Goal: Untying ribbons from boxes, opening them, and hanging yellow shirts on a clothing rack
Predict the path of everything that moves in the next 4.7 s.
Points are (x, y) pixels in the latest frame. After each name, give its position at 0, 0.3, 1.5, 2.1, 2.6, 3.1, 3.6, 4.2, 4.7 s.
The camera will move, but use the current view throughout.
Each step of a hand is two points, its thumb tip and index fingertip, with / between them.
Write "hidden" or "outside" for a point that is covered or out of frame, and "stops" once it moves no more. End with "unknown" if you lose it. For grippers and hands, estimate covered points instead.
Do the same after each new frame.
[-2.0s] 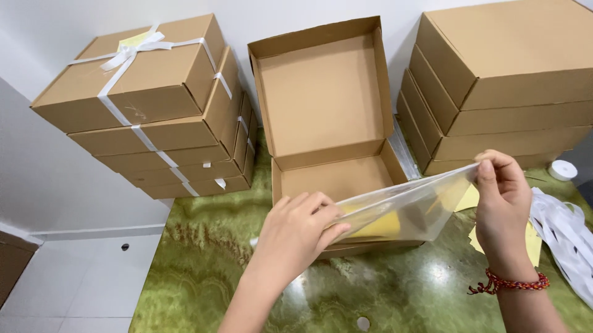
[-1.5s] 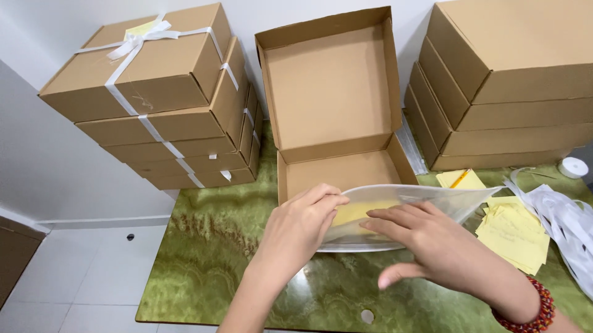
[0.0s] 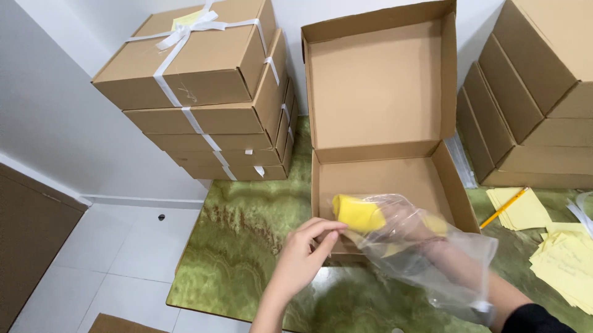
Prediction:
clear plastic zip bag: (422, 254) (464, 216) (388, 231) (372, 214) (375, 219) (391, 236) (391, 236) hidden hidden
yellow polo shirt with black trim: (389, 220) (380, 192) (427, 222) (493, 213) (565, 226) outside outside outside outside
left hand: (334, 234)/(346, 227) (334, 221)/(323, 201) (266, 209)/(267, 212) (258, 231)/(263, 236) (280, 235)/(268, 229) (539, 265)/(530, 224) outside outside outside
right hand: (363, 223)/(358, 194) (380, 194)/(373, 166) (406, 219)/(419, 165) (475, 209)/(492, 176) (543, 210)/(558, 200) outside outside unknown

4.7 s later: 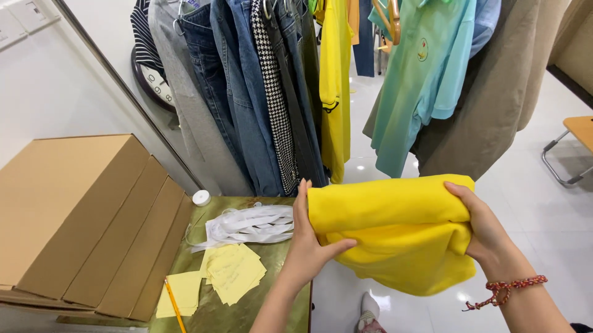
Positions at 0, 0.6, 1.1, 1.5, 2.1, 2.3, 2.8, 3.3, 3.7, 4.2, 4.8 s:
yellow polo shirt with black trim: (394, 229) (406, 220) (419, 236) (427, 230) (427, 217) (421, 214) (411, 149) (388, 113) (377, 108) (388, 100) (395, 81)
left hand: (354, 241)/(304, 183) (332, 198)/(342, 199) (361, 210)/(351, 177) (380, 207)/(373, 188) (403, 220)/(396, 191) (393, 208)/(393, 188) (390, 149)/(384, 129) (345, 75)/(347, 78) (360, 66)/(360, 69) (354, 52)/(354, 55) (365, 55)/(362, 69)
right hand: (446, 184)/(428, 191) (452, 215)/(501, 129) (469, 178)/(455, 169) (467, 204)/(469, 165) (441, 177)/(414, 193) (437, 175)/(413, 186) (429, 118)/(405, 135) (407, 93)/(405, 83) (396, 81)/(397, 75) (415, 56)/(420, 48) (399, 27)/(404, 26)

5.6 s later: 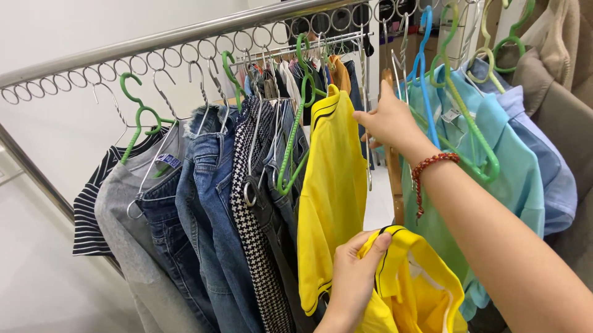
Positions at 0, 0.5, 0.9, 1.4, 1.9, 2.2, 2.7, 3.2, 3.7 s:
yellow polo shirt with black trim: (412, 287) (407, 285) (400, 302) (430, 330) outside outside outside outside outside
silver wire hanger: (368, 134) (363, 123) (431, 145) (539, 244) (481, 296) (498, 294) (493, 288) (460, 300) (441, 301)
left hand: (388, 235)/(394, 246) (376, 234)/(385, 234) (385, 239)/(392, 241) (416, 253)/(415, 273) (414, 263)/(416, 267) (378, 262)/(385, 272) (346, 262)/(344, 277) (397, 304)/(397, 301) (374, 287)/(379, 281)
right hand: (356, 114)/(386, 79) (379, 89)/(378, 67) (460, 103)/(451, 84) outside (516, 273)/(506, 293) (550, 284)/(526, 286) (530, 274)/(529, 295) (471, 293)/(476, 303) (554, 285)/(520, 299)

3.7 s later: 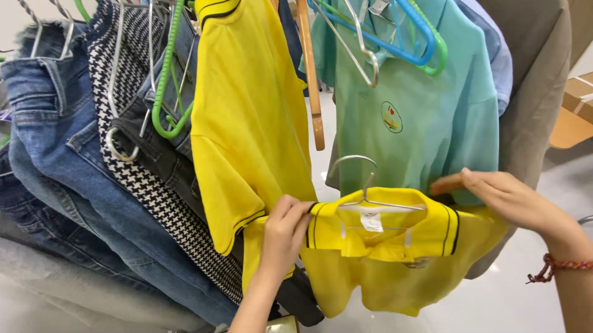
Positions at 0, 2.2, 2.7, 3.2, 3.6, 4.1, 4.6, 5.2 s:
yellow polo shirt with black trim: (389, 259) (364, 200) (363, 156) (293, 121) (290, 125) (276, 139) (273, 248) hidden
silver wire hanger: (372, 208) (346, 132) (325, 23) outside outside hidden hidden hidden
left hand: (308, 212)/(312, 205) (282, 147)/(283, 115) (292, 165)/(284, 141) (297, 177)/(295, 154) (304, 180)/(295, 153) (277, 206)/(285, 185) outside outside

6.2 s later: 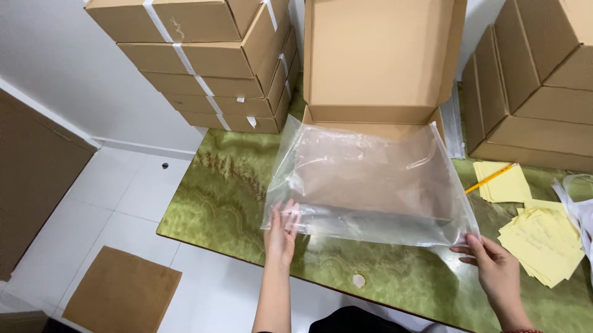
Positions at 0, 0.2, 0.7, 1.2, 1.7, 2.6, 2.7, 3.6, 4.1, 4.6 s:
clear plastic zip bag: (369, 185) (372, 189) (374, 205) (373, 204) (374, 235) (360, 250) (356, 251) (345, 257) (342, 258) (339, 233)
left hand: (275, 209)/(282, 201) (269, 217)/(282, 210) (272, 207)/(271, 206) (274, 220)/(273, 220) (281, 196)/(285, 199) (385, 199)/(387, 187) (400, 197)/(402, 192) (418, 211)/(419, 213) (418, 213)/(415, 217) (318, 168)/(319, 172)
right hand: (469, 238)/(460, 236) (473, 240)/(464, 240) (462, 250)/(468, 239) (478, 225)/(471, 222) (458, 204)/(460, 200) (430, 220)/(425, 212) (428, 222)/(424, 212) (426, 213)/(419, 204) (436, 220)/(429, 217) (461, 236)/(460, 233)

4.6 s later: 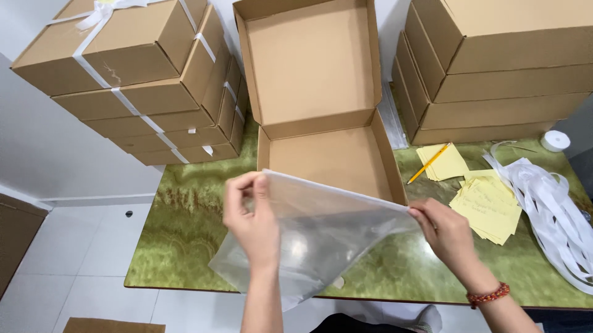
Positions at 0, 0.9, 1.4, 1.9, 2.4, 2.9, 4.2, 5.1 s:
clear plastic zip bag: (306, 236) (314, 246) (337, 195) (297, 197) (282, 206) (196, 219) (190, 226) (217, 222)
left hand: (263, 176)/(267, 179) (298, 172)/(299, 175) (297, 175)/(297, 165) (263, 240)/(257, 242) (208, 234)/(192, 226) (109, 265)/(64, 276) (167, 267)/(151, 273) (178, 263)/(154, 263)
right hand: (411, 213)/(410, 210) (379, 213)/(366, 208) (390, 177)/(381, 172) (347, 191)/(342, 188) (314, 190)/(315, 179) (229, 197)/(235, 164) (229, 223)/(227, 194) (268, 257)/(262, 256)

